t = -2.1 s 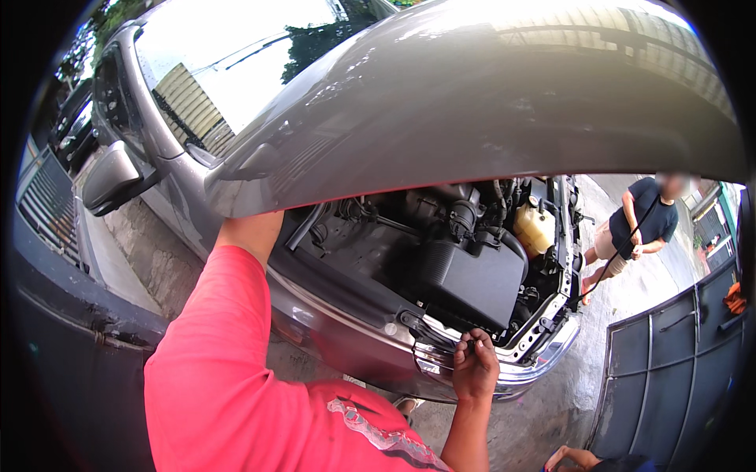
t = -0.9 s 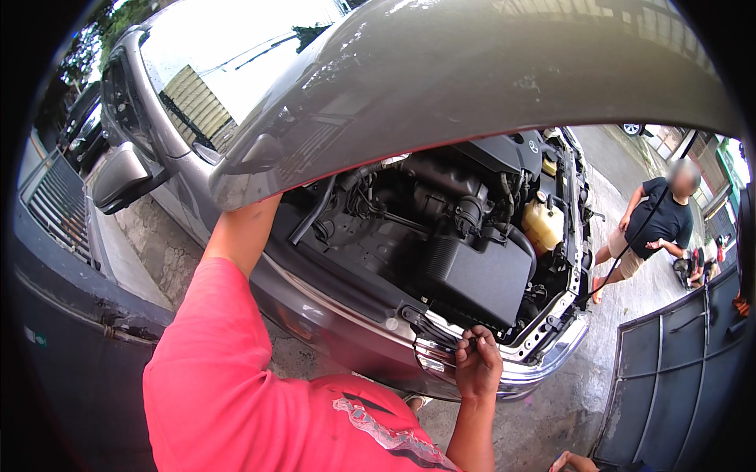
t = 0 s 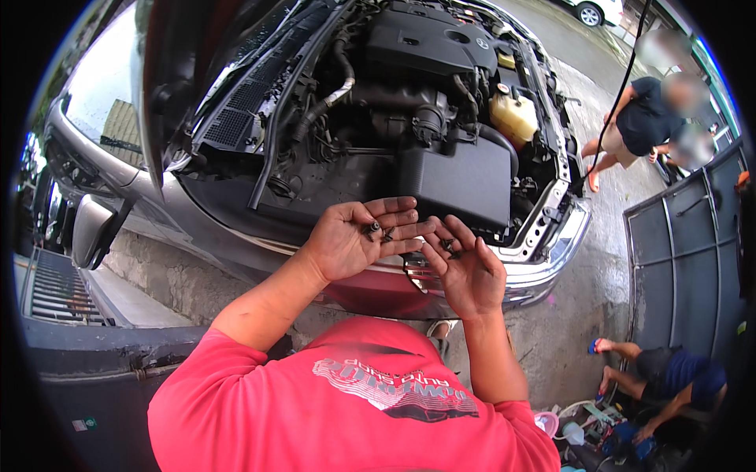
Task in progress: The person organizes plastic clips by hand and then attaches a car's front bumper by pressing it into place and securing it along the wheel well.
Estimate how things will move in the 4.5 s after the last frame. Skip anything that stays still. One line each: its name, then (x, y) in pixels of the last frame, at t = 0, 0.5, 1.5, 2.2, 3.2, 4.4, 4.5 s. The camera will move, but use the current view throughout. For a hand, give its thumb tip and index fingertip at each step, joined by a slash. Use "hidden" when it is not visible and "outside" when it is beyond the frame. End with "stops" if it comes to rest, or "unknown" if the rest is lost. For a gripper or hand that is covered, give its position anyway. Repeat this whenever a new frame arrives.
handful of dark clips and bolts: (378, 231) (407, 252) (419, 267) (412, 260) (407, 266) (419, 290) (418, 289)
small bunch of dark fasteners: (450, 248) (461, 268) (470, 283) (470, 278) (464, 284) (451, 280) (448, 281)
left hand: (366, 214)/(411, 202) (393, 230)/(444, 229) (410, 245)/(451, 247) (412, 242)/(442, 243) (396, 232)/(439, 247) (438, 295)/(439, 284) (436, 292)/(438, 282)
right hand: (485, 238)/(451, 219) (498, 261)/(465, 237) (507, 279)/(473, 251) (510, 273)/(471, 248) (506, 275)/(466, 248) (503, 279)/(451, 250) (495, 279)/(449, 253)

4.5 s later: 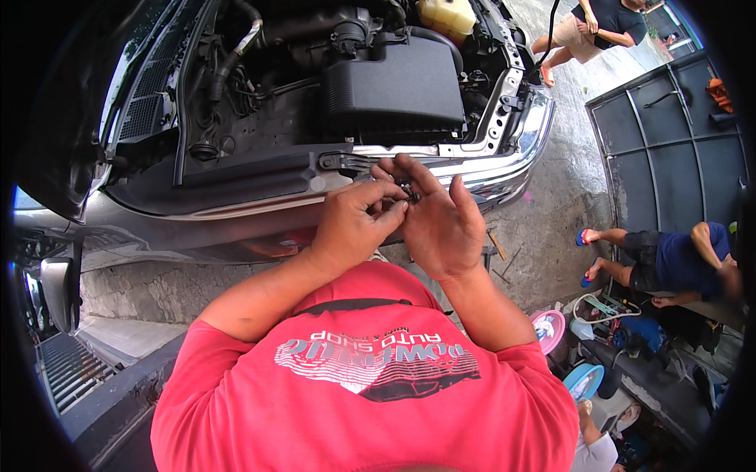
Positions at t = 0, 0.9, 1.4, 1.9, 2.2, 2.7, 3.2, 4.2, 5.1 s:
handful of dark clips and bolts: (378, 210) (356, 222) (350, 237) (364, 251) (407, 259) (571, 258) (608, 259) (621, 191) hidden
small bunch of dark fasteners: (408, 191) (403, 198) (427, 219) (449, 240) (461, 252) (603, 258) (633, 262) hidden (592, 87)
left hand: (399, 208)/(398, 196) (335, 159)/(395, 194) (342, 185)/(383, 214) (369, 222)/(389, 236) (414, 234)/(434, 236) (571, 229)/(588, 241) (614, 231)/(621, 250) (627, 179)/(629, 188) (596, 123)/(595, 125)
right hand: (463, 176)/(400, 159) (413, 200)/(410, 194) (368, 248)/(365, 228) (404, 249)/(391, 233) (468, 258)/(450, 237) (609, 263)/(596, 241) (648, 253)/(630, 250) (643, 187)/(639, 180) (595, 89)/(590, 85)

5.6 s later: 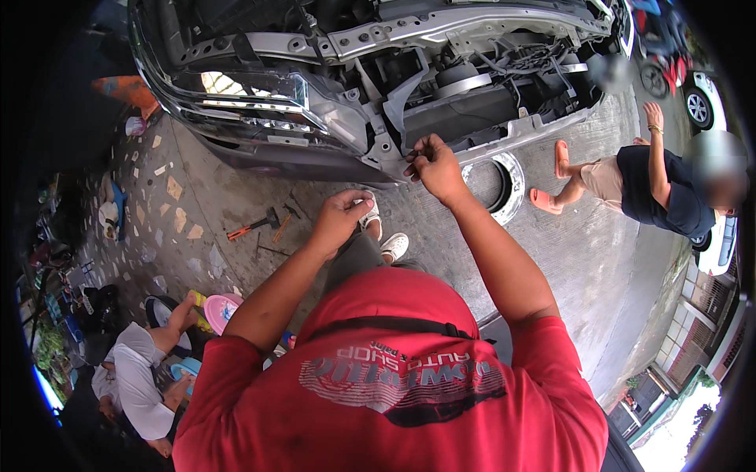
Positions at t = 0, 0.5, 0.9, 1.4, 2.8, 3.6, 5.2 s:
gray front bumper: (467, 155) (467, 155) (514, 139) (523, 132) (519, 133) (517, 134) (353, 171)
left hand: (372, 204)/(372, 198) (364, 192)/(366, 191) (375, 186)/(374, 189) (427, 178)/(413, 172) (433, 162)/(433, 162) (454, 169)/(441, 157) (455, 129)/(475, 133)
right hand: (419, 157)/(415, 152) (472, 148)/(473, 145) (609, 112)/(610, 112) (607, 89)/(608, 88) (600, 81)/(600, 80) (596, 77)/(600, 82) (494, 153)/(484, 146)

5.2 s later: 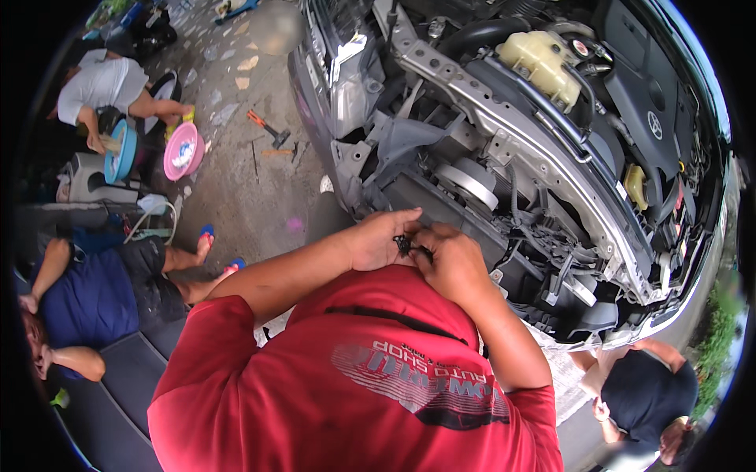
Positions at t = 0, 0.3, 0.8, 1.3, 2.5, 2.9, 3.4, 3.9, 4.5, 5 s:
handful of dark clips and bolts: (403, 244) (380, 237) (360, 225) (321, 229) hidden hidden hidden hidden hidden hidden
gray front bumper: (325, 136) (325, 136) (325, 136) (325, 136) (343, 155) (344, 156) (348, 159) (344, 157) (332, 156) (367, 223)
single dark fastener: hidden hidden hidden (371, 207) hidden hidden hidden hidden (358, 152) (362, 154)
left hand: (417, 210)/(431, 233) (382, 196)/(403, 219) (355, 186)/(386, 204) (316, 202)/(336, 212) (324, 163)/(339, 187) (333, 162)/(336, 184) (339, 168)/(342, 188) (339, 169)/(334, 180) (366, 179)/(355, 153) (371, 177)/(359, 153)
right hand: (419, 258)/(419, 244) (393, 248)/(394, 231) (373, 242)/(366, 226) (374, 212)/(368, 193) (361, 192)/(374, 191) (368, 184)/(379, 192) (371, 190)/(382, 193) (381, 193)/(385, 188) (366, 152)/(361, 146) (371, 154)/(366, 144)

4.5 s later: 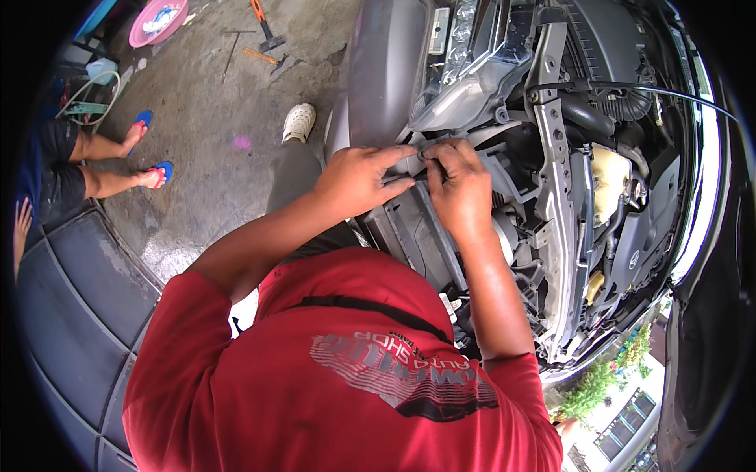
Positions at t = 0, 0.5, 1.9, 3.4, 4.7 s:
gray front bumper: (378, 130) (378, 226) (409, 266) (417, 279) (413, 289)
left hand: (411, 185)/(414, 150) (414, 184)/(416, 150) (404, 179)/(402, 147) (391, 169)/(392, 142) (404, 138)/(405, 125)
right hand: (432, 160)/(433, 152) (431, 162)/(435, 150) (429, 166)/(430, 156) (416, 167)/(419, 160) (564, 325)/(570, 321)

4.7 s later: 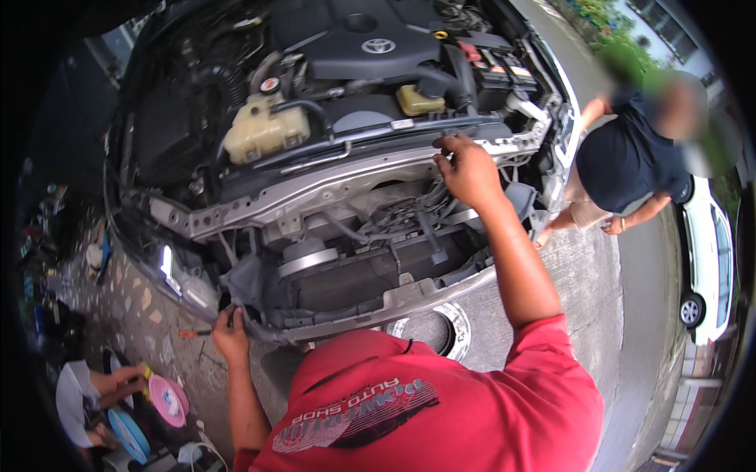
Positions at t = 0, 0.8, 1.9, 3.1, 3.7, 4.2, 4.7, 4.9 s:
gray front bumper: (396, 307) (355, 327) (368, 319) (365, 318) (344, 329) (312, 341) (284, 351) (282, 354)
right hand: (435, 161)/(434, 150) (280, 223)/(275, 213) (233, 330)/(226, 319) (218, 325)/(213, 312) (234, 318)/(238, 313) (224, 320)/(220, 310) (233, 311)/(228, 306) (228, 318)/(227, 309)

